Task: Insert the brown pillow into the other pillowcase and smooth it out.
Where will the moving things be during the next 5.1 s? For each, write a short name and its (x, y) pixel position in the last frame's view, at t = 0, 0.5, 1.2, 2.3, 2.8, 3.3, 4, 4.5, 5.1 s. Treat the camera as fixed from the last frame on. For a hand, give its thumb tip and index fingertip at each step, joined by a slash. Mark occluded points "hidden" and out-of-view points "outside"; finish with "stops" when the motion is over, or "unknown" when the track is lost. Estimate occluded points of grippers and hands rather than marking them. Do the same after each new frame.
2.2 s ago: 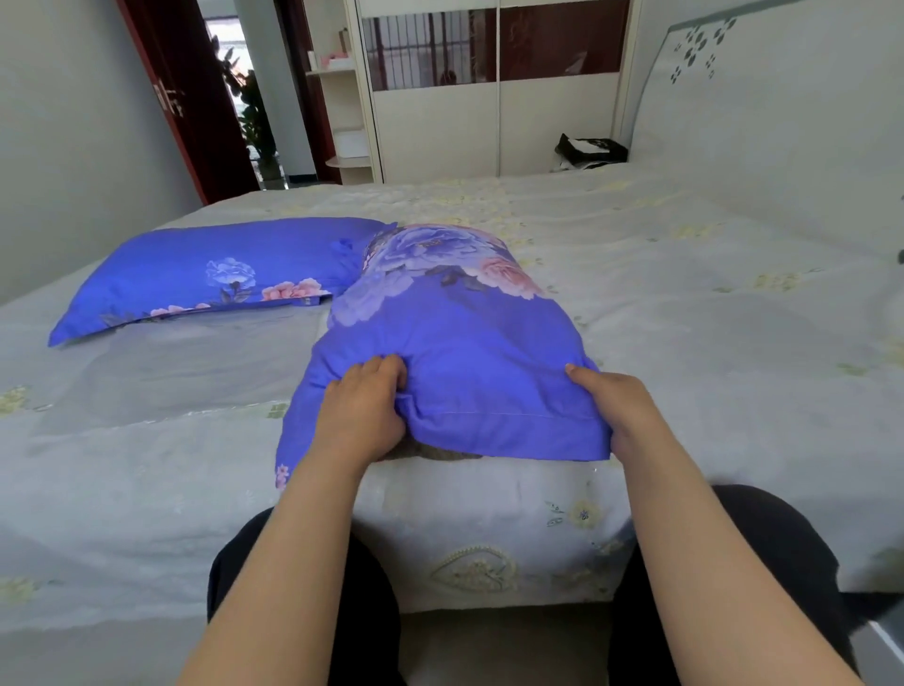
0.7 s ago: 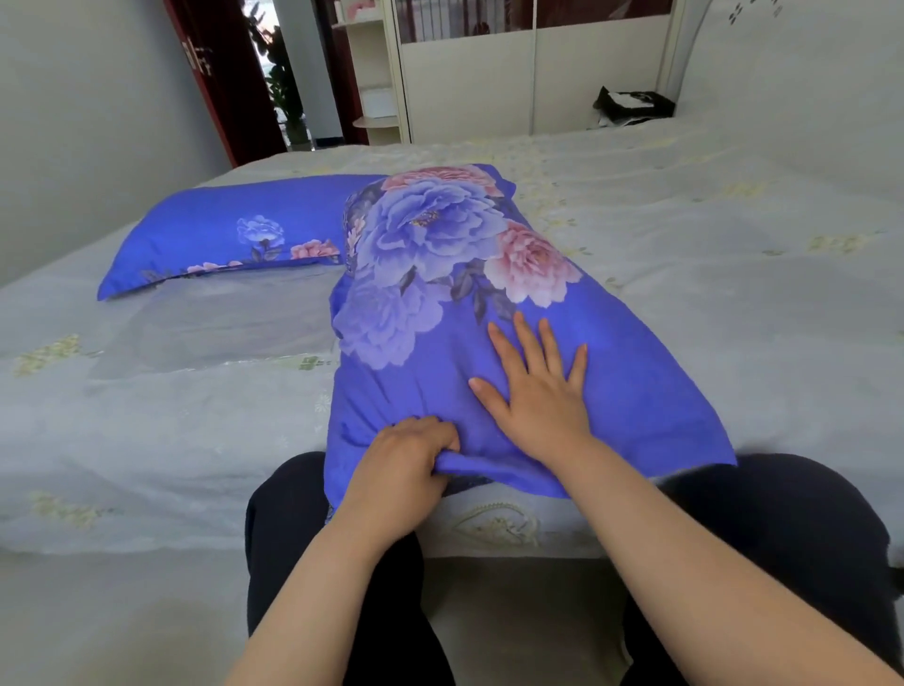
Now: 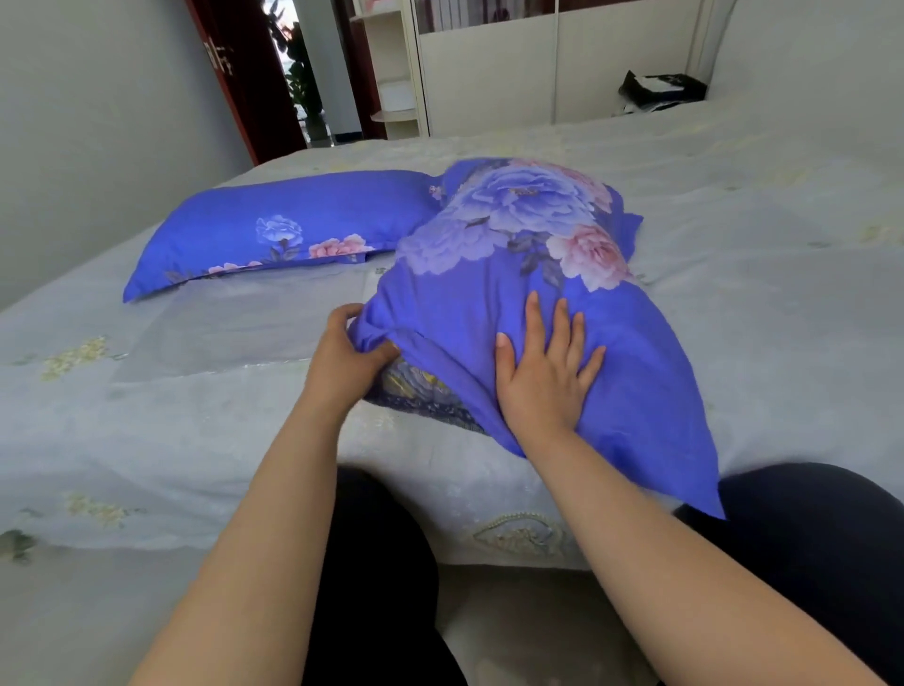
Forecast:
blue floral pillowcase: (530, 304) (514, 306) (490, 307) (580, 230) (469, 151) (420, 191) (514, 198) (521, 205) (531, 224)
brown patterned pillow: (421, 393) hidden hidden (664, 207) (481, 292) (432, 319) (534, 311) (529, 333) (544, 354)
left hand: (409, 343)/(377, 308) (296, 395)/(281, 419) (301, 390)/(292, 362) (571, 408)/(586, 388) (362, 303)/(348, 267) (339, 366)/(346, 345) (437, 376)/(423, 384) (405, 344)/(401, 332) (514, 262)/(507, 269)
right hand: (504, 337)/(536, 298) (435, 375)/(445, 331) (441, 402)/(463, 327) (572, 274)/(585, 235) (387, 359)/(402, 293) (484, 344)/(529, 361) (605, 321)/(665, 277) (475, 313)/(480, 277) (505, 319)/(512, 291)

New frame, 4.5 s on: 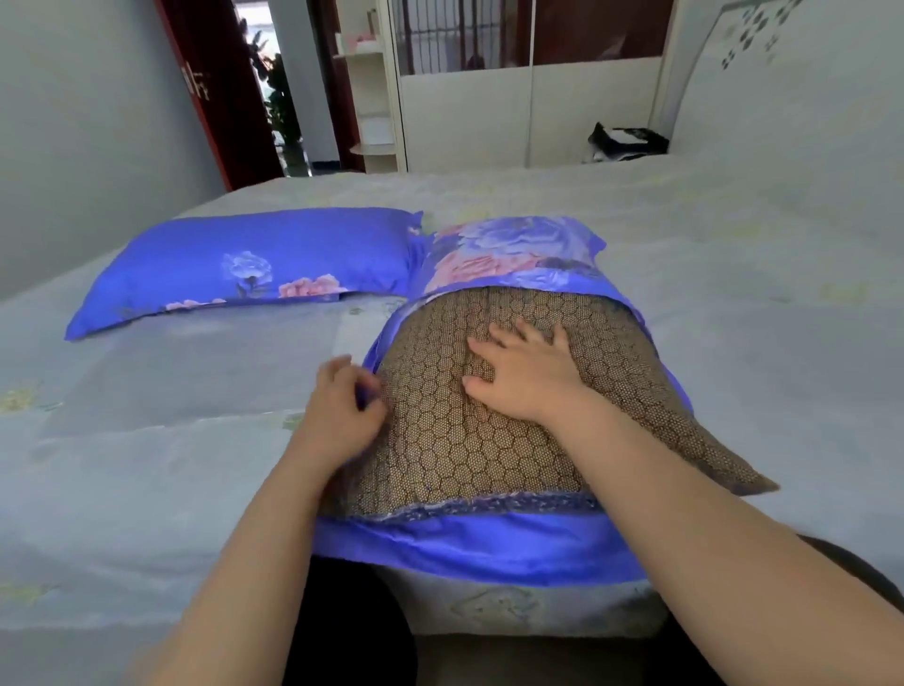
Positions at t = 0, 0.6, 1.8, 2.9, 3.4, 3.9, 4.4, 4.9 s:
blue floral pillowcase: (508, 262) (517, 278) (506, 284) (514, 299) (502, 298) (501, 298) (509, 307) (514, 299)
brown patterned pillow: (516, 396) (530, 414) (520, 431) (522, 439) (535, 438) (568, 434) (572, 431) (594, 409)
left hand: (383, 403)/(379, 389) (500, 319)/(493, 325) (492, 357)/(461, 366) (411, 370)/(382, 380) (430, 397)/(408, 415) (410, 446)/(392, 464) (443, 453)/(449, 459) (445, 442)/(449, 447)
right hand: (460, 372)/(465, 331) (490, 377)/(496, 345) (559, 328)/(553, 334) (620, 356)/(654, 373) (603, 337)/(581, 291) (480, 526)/(471, 447) (490, 576)/(500, 432) (514, 424)/(523, 398)

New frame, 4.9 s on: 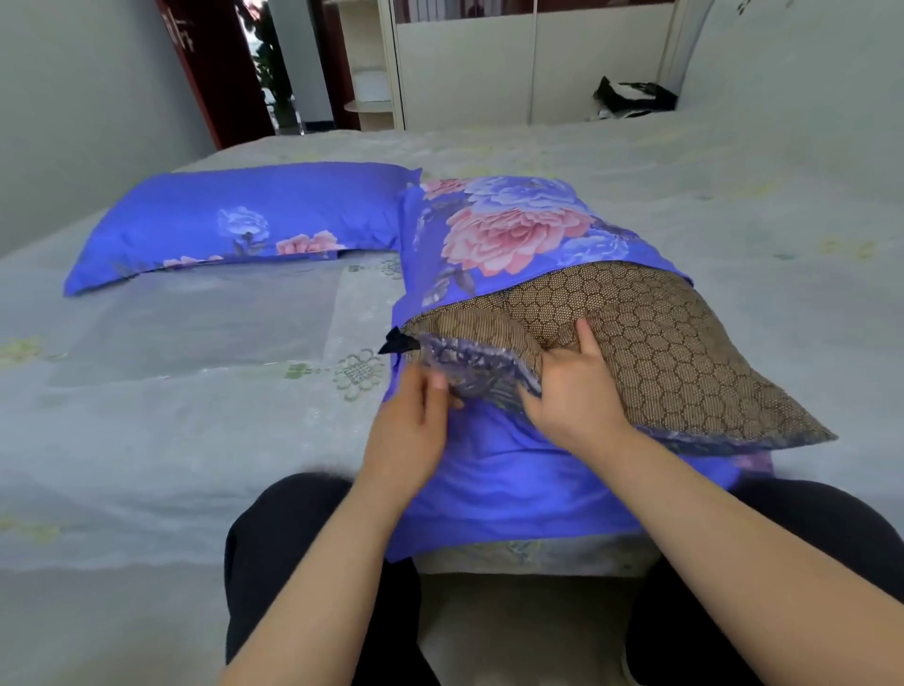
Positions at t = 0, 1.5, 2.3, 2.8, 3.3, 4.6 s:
blue floral pillowcase: (516, 243) (499, 415) (512, 360) (501, 348) (495, 356) (550, 370)
brown patterned pillow: (593, 354) (566, 298) (633, 323) (643, 331) (619, 333) (551, 272)
left hand: (446, 384)/(450, 389) (571, 383)/(546, 378) (491, 335)/(500, 332) (502, 313)/(497, 314) (499, 315)/(535, 258) (567, 310)/(539, 276)
right hand: (514, 367)/(523, 344) (500, 262)/(534, 283) (527, 340)/(525, 296) (537, 357)/(536, 357) (657, 347)/(721, 317) (625, 309)/(617, 300)

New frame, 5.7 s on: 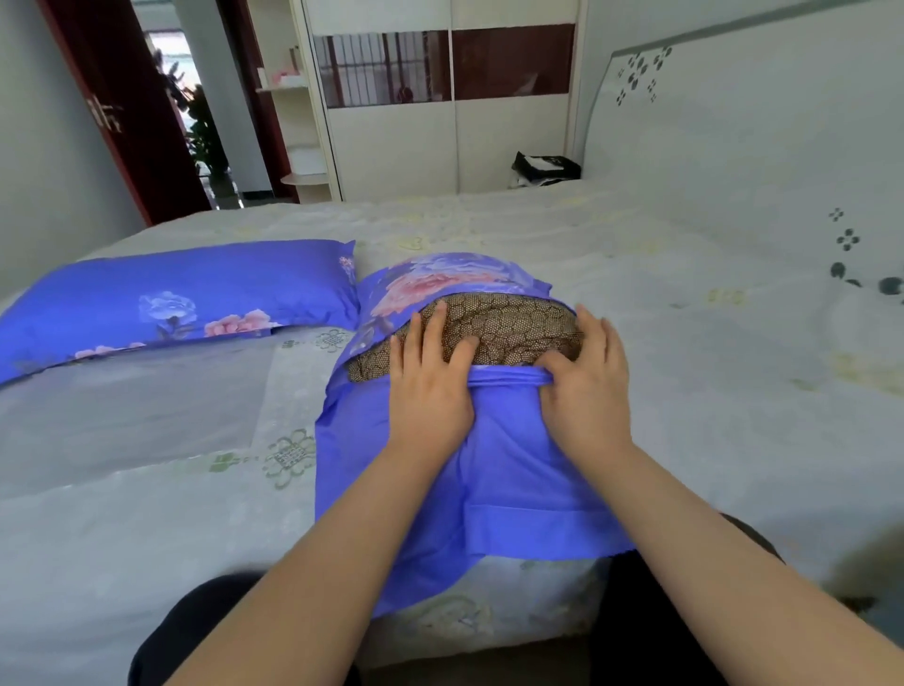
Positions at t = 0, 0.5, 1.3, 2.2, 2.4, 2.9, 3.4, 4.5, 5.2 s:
blue floral pillowcase: (480, 403) (478, 394) (480, 397) (413, 393) (412, 394) (421, 397) (421, 401) (424, 394) (429, 393)
brown patterned pillow: (487, 332) (494, 343) (413, 374) (357, 359) (351, 358) (358, 360) (363, 355) (387, 354) (374, 351)
left hand: (444, 380)/(463, 346) (435, 372)/(436, 369) (440, 383)/(379, 343) (475, 423)/(464, 376) (458, 422)/(455, 390) (506, 457)/(494, 436) (492, 459)/(496, 453) (489, 425)/(479, 438) (448, 396)/(441, 414)
right hand: (551, 387)/(541, 376) (560, 351)/(556, 342) (524, 388)/(593, 354) (521, 400)/(541, 400) (558, 449)/(559, 501) (576, 459)/(574, 490) (556, 458)/(553, 461) (543, 477)/(581, 513) (542, 444)/(540, 450)

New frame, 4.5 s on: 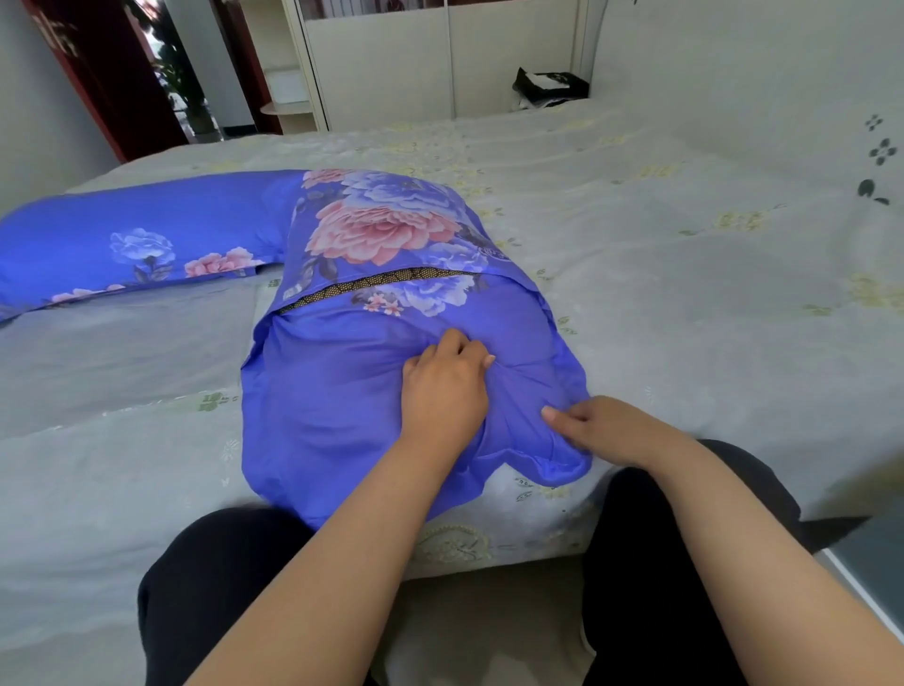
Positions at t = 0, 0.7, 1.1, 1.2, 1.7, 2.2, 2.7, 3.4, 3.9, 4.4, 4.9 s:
blue floral pillowcase: (410, 325) (413, 323) (409, 327) (403, 332) (408, 317) (406, 321) (397, 317) (402, 300) (396, 307) (387, 323) (381, 329)
brown patterned pillow: (367, 283) (351, 278) (372, 260) (364, 264) (375, 242) (366, 289) (391, 258) (429, 243) (343, 308) (383, 260) hidden
left hand: (479, 356)/(469, 370) (435, 326)/(428, 346) (351, 410)/(327, 388) (328, 433)/(297, 403) (300, 375)/(313, 360) (356, 348)/(337, 390) (381, 441)/(344, 387) (390, 433)/(360, 337) (350, 474)/(346, 453) (308, 498)/(317, 478) (290, 498)/(288, 483)
right hand: (536, 408)/(575, 442) (535, 373)/(533, 380) (540, 357)/(557, 322) (414, 407)/(420, 383) (350, 413)/(371, 373) (391, 339)/(399, 360) (352, 355)/(376, 364) (380, 263)/(390, 271) (360, 304)/(372, 296) (296, 351)/(318, 297) (302, 278)/(328, 257)

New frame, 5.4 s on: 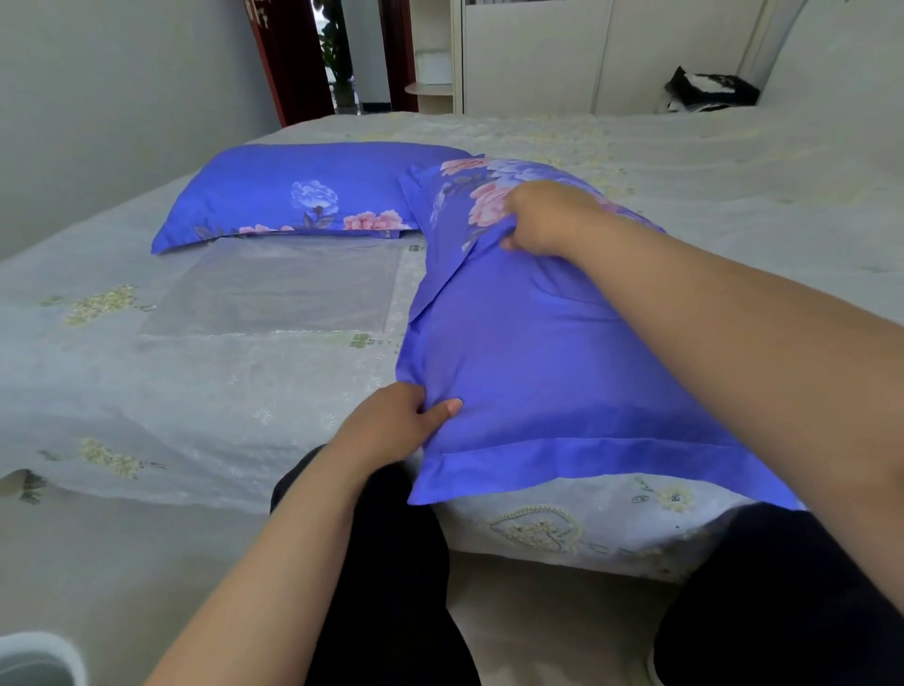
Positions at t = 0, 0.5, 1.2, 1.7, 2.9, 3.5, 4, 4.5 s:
blue floral pillowcase: (551, 311) (573, 307) (588, 299) (579, 306) (576, 313) (585, 314) (577, 312) (587, 308)
brown patterned pillow: hidden hidden hidden (641, 229) hidden (556, 230) (525, 220) hidden
left hand: (455, 392)/(417, 426) (476, 314)/(457, 302) (527, 227)/(511, 229) (470, 240)/(454, 256) (719, 320)/(683, 327) (540, 231)/(503, 243) (478, 236)/(469, 233) (570, 227)/(550, 210)
right hand: (505, 244)/(513, 225) (601, 297)/(607, 246) (624, 263)/(624, 246) (686, 255)/(676, 242) (691, 267)/(688, 268) (664, 259)/(685, 265) (698, 245)/(700, 245) (638, 198)/(635, 203)

